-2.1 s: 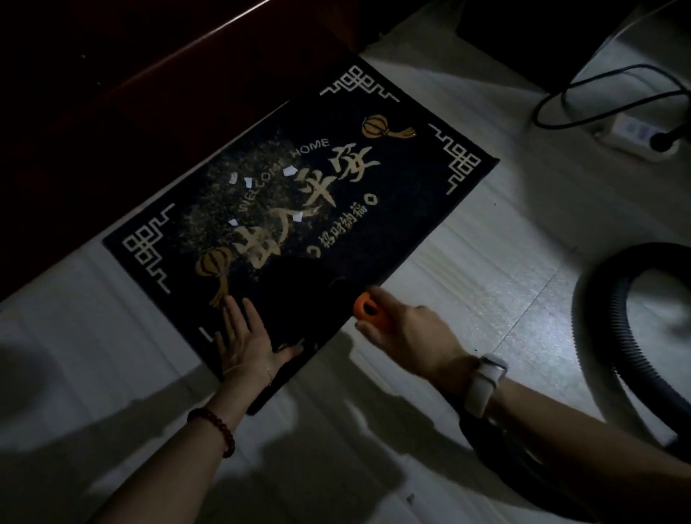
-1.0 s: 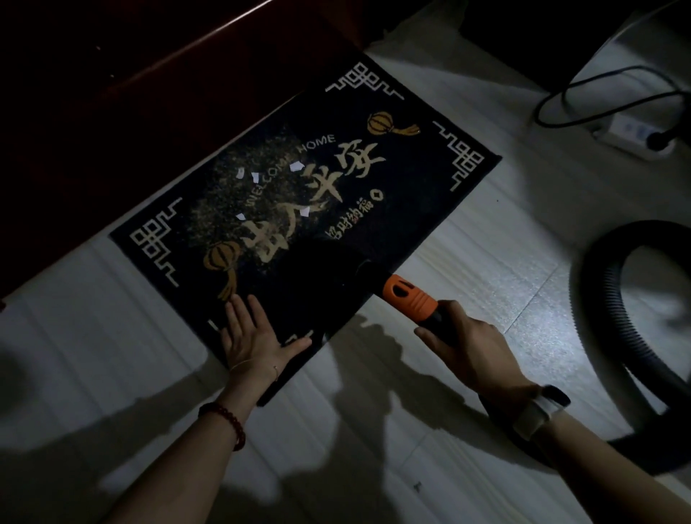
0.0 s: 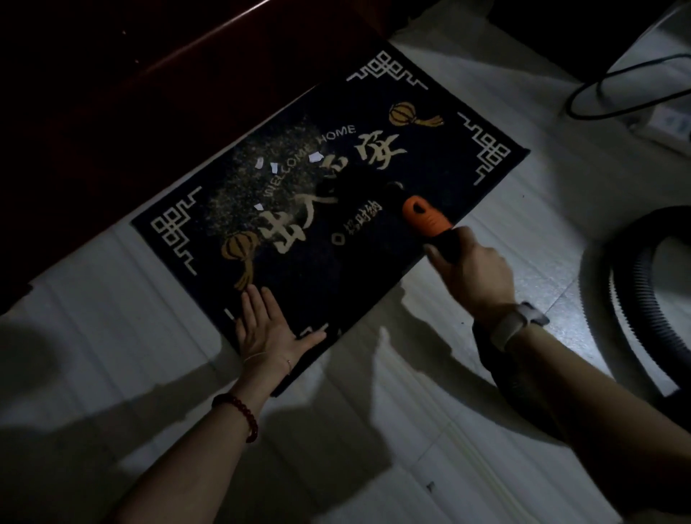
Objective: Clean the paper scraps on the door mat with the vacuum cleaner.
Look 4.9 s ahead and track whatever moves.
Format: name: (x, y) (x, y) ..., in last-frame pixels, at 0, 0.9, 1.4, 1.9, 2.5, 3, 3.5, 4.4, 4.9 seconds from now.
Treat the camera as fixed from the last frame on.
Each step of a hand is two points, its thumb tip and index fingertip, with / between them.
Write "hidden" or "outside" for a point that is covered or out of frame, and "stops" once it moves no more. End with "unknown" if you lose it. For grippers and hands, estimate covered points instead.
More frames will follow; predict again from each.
black vacuum hose with orange-collared handle and nozzle: (428, 218) (371, 230) (355, 240) (346, 264) (384, 237) (369, 210) (367, 125) (361, 204) (335, 193)
left hand: (325, 329)/(260, 283) (325, 328)/(260, 282) (324, 327)/(260, 283) (316, 329)/(259, 282) (277, 335)/(204, 295) (285, 310)/(231, 268) (289, 306)/(235, 256) stops
right hand: (425, 242)/(449, 232) (377, 254)/(397, 240) (362, 265)/(381, 253) (353, 287)/(373, 268) (386, 265)/(411, 248) (370, 236)/(392, 226) (361, 145)/(386, 141) (363, 234)/(382, 223) (335, 221)/(354, 211)

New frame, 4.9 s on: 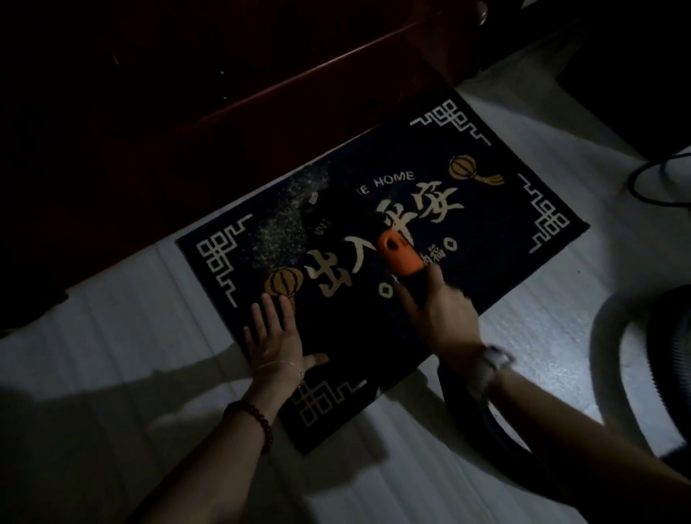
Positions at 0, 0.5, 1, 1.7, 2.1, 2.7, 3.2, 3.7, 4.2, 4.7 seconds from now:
black vacuum hose with orange-collared handle and nozzle: (401, 254) (394, 227) (385, 231) (383, 201) (377, 215) (373, 216) (345, 218) (331, 227) (354, 258) (345, 304)
right hand: (398, 285)/(416, 274) (391, 255)/(409, 247) (379, 257)/(397, 254) (375, 223)/(397, 217) (374, 241)/(393, 228) (375, 245)/(397, 227) (341, 242)/(361, 236) (324, 251)/(341, 256) (355, 292)/(371, 276) (356, 331)/(369, 306)

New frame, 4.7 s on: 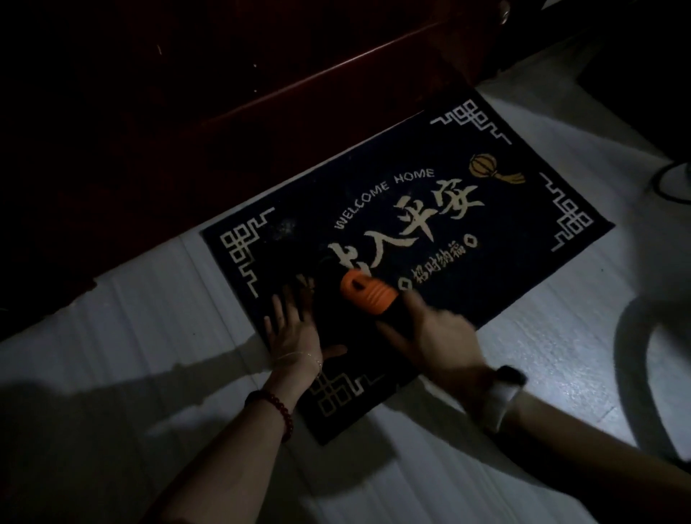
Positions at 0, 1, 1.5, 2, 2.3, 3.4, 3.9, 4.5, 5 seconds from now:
black vacuum hose with orange-collared handle and nozzle: (369, 293) (461, 253) (437, 277) (457, 257) (438, 236) (385, 248) (401, 213) (350, 220) (410, 187)
left hand: (344, 343)/(300, 282) (342, 342)/(299, 284) (344, 344)/(301, 285) (344, 342)/(299, 283) (342, 342)/(300, 284) (298, 353)/(254, 299) (297, 350)/(248, 299) stops
right hand: (381, 319)/(392, 296) (458, 277)/(478, 275) (453, 328)/(470, 309) (470, 306)/(487, 298) (437, 289)/(451, 286) (402, 291)/(414, 285) (408, 256)/(420, 254) (352, 266)/(369, 256) (416, 225)/(432, 223)

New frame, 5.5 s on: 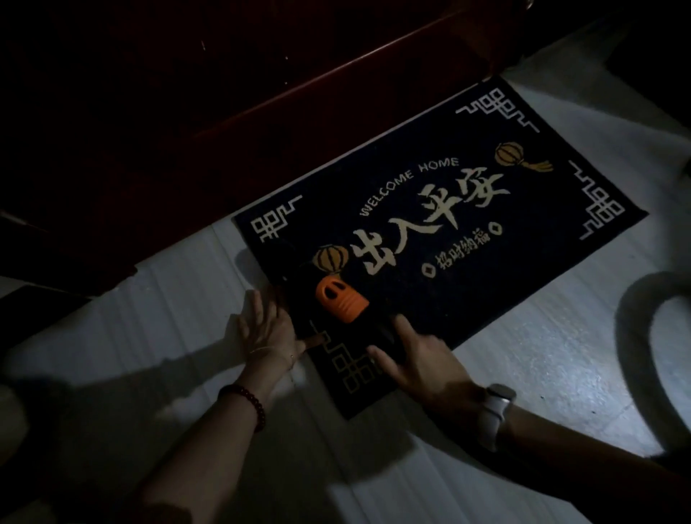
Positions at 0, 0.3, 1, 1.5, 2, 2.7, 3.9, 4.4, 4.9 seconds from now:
black vacuum hose with orange-collared handle and nozzle: (341, 298) (363, 321) (445, 431) (532, 416) (546, 373) (513, 404) (614, 345) (602, 303) (610, 245)
left hand: (323, 333)/(278, 287) (321, 334)/(280, 292) (348, 404)/(305, 326) (350, 397)/(323, 330) (352, 397)/(325, 335) (360, 397)/(342, 336) (455, 331)/(453, 298) (458, 334)/(455, 300) (463, 337)/(455, 282)
right hand: (369, 342)/(379, 323) (393, 364)/(403, 333) (448, 456)/(450, 386) (536, 443)/(550, 381) (544, 398)/(565, 348) (517, 428)/(525, 369) (612, 370)/(628, 321) (602, 324)/(616, 281) (608, 264)/(630, 228)

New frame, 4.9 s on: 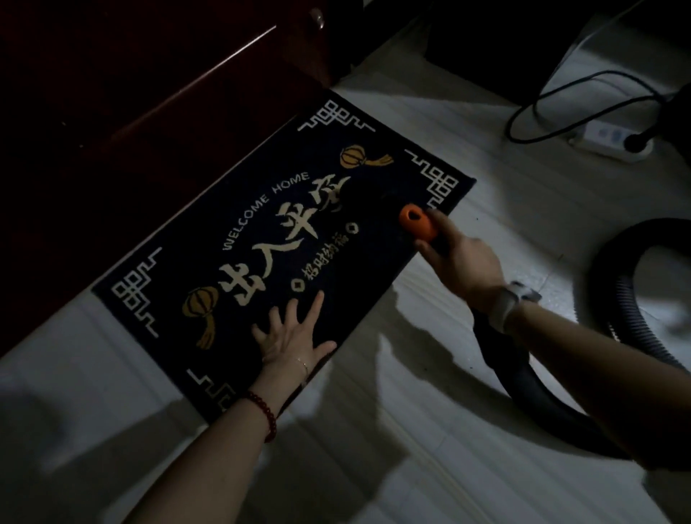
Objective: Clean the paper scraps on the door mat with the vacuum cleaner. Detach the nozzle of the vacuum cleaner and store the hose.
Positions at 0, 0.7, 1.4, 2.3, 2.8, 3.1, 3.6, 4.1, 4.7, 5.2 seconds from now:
black vacuum hose with orange-collared handle and nozzle: (418, 223) (438, 182) (438, 201) hidden hidden hidden hidden hidden hidden hidden
right hand: (418, 240)/(430, 203) (434, 199)/(447, 170) (427, 219)/(445, 191) unknown

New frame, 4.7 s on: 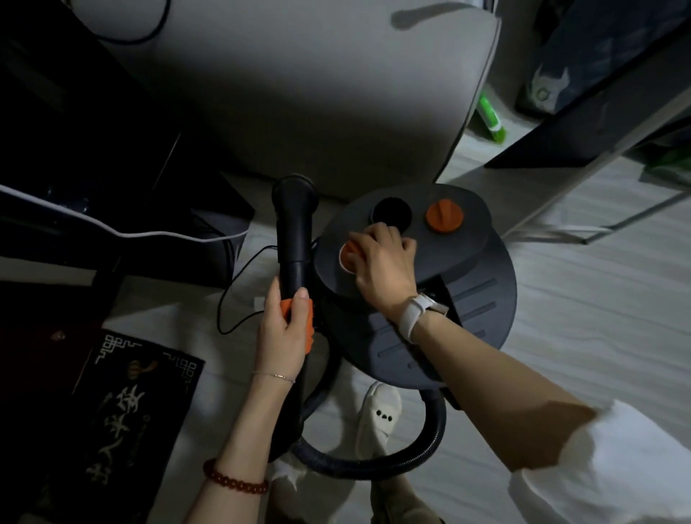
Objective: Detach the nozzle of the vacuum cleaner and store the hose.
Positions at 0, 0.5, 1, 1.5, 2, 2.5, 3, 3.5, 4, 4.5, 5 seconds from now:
black vacuum hose with orange-collared handle and nozzle: (299, 322) (312, 292) (317, 298) (280, 299) (308, 263) (360, 260) (377, 318) (306, 370) (224, 475) outside outside
left hand: (301, 288)/(302, 272) (316, 257)/(317, 243) (320, 260)/(318, 245) (265, 265)/(269, 263) (264, 403)/(263, 410) (224, 402)/(231, 408) (154, 441)/(112, 410) (53, 510)/outside outside outside outside
right hand: (356, 250)/(354, 228) (439, 213)/(458, 198) (443, 214)/(445, 191) (285, 394)/(303, 349) (279, 375)/(291, 348) (308, 344)/(315, 346) (340, 391)/(357, 347) (298, 363)/(297, 374) (252, 431)/(274, 364) (86, 453)/(101, 440) outside

